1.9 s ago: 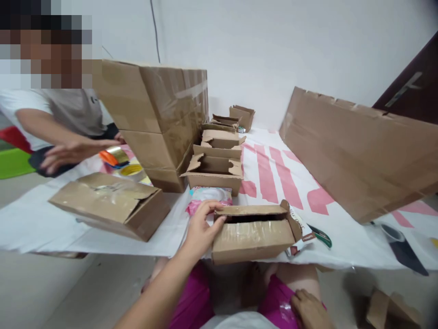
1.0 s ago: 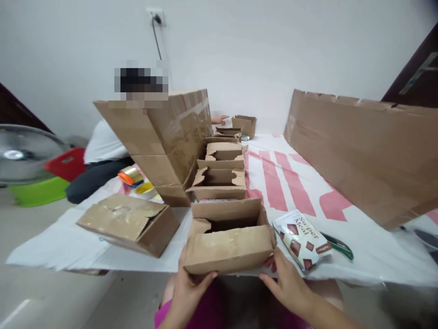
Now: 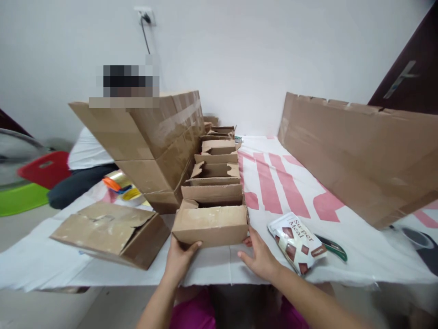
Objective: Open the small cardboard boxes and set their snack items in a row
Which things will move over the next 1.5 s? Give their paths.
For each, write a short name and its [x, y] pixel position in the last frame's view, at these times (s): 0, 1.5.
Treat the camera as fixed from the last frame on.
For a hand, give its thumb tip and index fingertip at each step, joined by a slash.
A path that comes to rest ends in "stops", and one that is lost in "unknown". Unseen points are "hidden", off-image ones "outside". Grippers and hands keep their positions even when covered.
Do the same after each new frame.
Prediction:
small open cardboard box: [211, 219] [222, 232]
left hand: [200, 238]/[188, 227] [220, 198]/[234, 198]
right hand: [241, 255]/[244, 223] [305, 254]/[312, 246]

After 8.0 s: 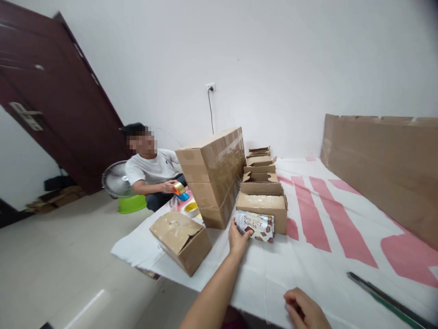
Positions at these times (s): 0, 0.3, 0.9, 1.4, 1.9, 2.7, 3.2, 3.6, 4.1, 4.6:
small taped cardboard box: [181, 239] [181, 239] [186, 242] [252, 284] [296, 282] [296, 282] [292, 284] [294, 285] [298, 285] [301, 287]
green utility knife: [390, 302] [390, 302] [390, 302] [390, 302] [390, 302] [365, 267] [291, 257] [305, 261] [321, 268] [354, 277]
left hand: [249, 231]/[235, 217] [249, 241]/[235, 224] [161, 223]/[157, 223] [218, 263]/[211, 250] [243, 273]/[245, 251] [239, 265]/[243, 253] [257, 266]/[265, 254] [257, 266]/[265, 256] [256, 266]/[265, 256] [257, 265]/[266, 252]
right hand: [287, 304]/[286, 306] [289, 304]/[286, 307] [287, 304]/[285, 308] [296, 307]/[294, 287] [367, 300]/[365, 288] [365, 271]/[363, 253] [289, 257]/[276, 246] [296, 262]/[285, 252] [318, 268]/[304, 262] [352, 283]/[331, 279]

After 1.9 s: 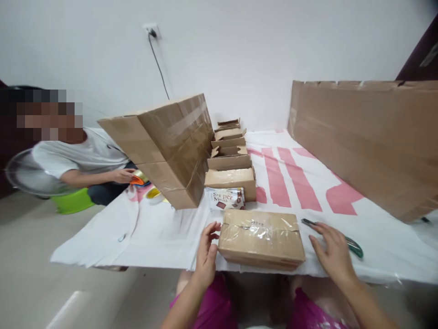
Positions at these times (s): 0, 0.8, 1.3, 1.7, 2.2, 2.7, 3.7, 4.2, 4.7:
green utility knife: [335, 238] [312, 215] [250, 222] [262, 223] [275, 226] [302, 225] [328, 237] stops
left hand: [212, 244]/[215, 224] [209, 238]/[214, 226] [225, 234]/[233, 222] [225, 235]/[234, 224] [225, 235]/[234, 224] [225, 234]/[235, 221] [224, 234]/[228, 218] [229, 234]/[236, 227] [229, 235]/[237, 227]
right hand: [313, 236]/[312, 228] [313, 217]/[312, 205] [254, 221]/[242, 214] [259, 223]/[250, 218] [277, 224]/[266, 222] [302, 228]/[287, 230] [326, 238]/[315, 230] [293, 245]/[288, 236] [273, 236]/[274, 240]

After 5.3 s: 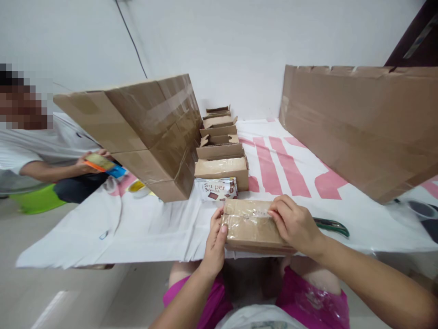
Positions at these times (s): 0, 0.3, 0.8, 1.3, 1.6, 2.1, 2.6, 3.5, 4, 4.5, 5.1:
small taped cardboard box: [261, 227] [264, 227] [265, 226] [265, 238] stops
left hand: [224, 225]/[226, 210] [225, 228]/[232, 218] [221, 241]/[234, 233] [235, 244]/[240, 225] [234, 241]/[241, 220] [233, 241]/[241, 226] [233, 241]/[241, 226] [234, 241]/[241, 228] [234, 241]/[241, 230] stops
right hand: [273, 210]/[270, 213] [303, 205]/[301, 208] [319, 295]/[318, 305] [318, 260]/[320, 267] [321, 227]/[323, 232] [271, 215]/[269, 213] [264, 218]/[264, 214] [265, 217]/[259, 217] [265, 215]/[259, 212] [263, 210]/[260, 212] [264, 208]/[260, 210]

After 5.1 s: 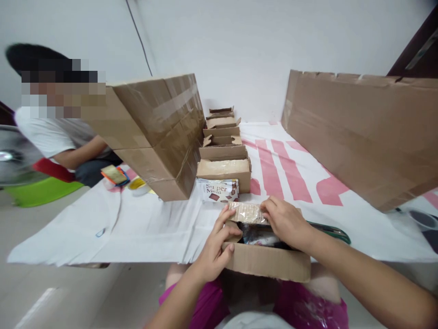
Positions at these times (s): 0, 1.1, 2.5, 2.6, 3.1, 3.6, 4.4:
right hand: [267, 212]/[263, 214] [269, 227]/[264, 224] [257, 211]/[258, 214] [256, 209]/[257, 212] [259, 199]/[258, 201] [284, 195]/[282, 196] [318, 324]/[307, 322]

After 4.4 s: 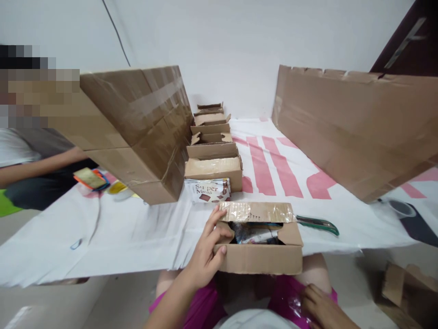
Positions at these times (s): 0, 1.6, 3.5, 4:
small taped cardboard box: [259, 239] [257, 232] [202, 209] [202, 209]
colorful cartoon snack packet: [257, 234] [255, 230] [280, 229] [283, 237]
left hand: [226, 246]/[233, 239] [234, 229]/[227, 196] [201, 307]/[214, 286] [270, 248]/[254, 215]
right hand: [310, 315]/[300, 315] [273, 236]/[276, 233] [304, 229]/[307, 219] [302, 235]/[299, 222]

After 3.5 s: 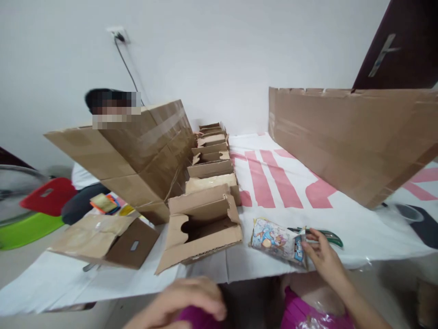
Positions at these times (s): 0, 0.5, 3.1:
left hand: [191, 321]/[206, 301] [267, 262]/[252, 228] unknown
right hand: [304, 240]/[308, 230] [300, 247]/[298, 234] [244, 257]/[243, 259]

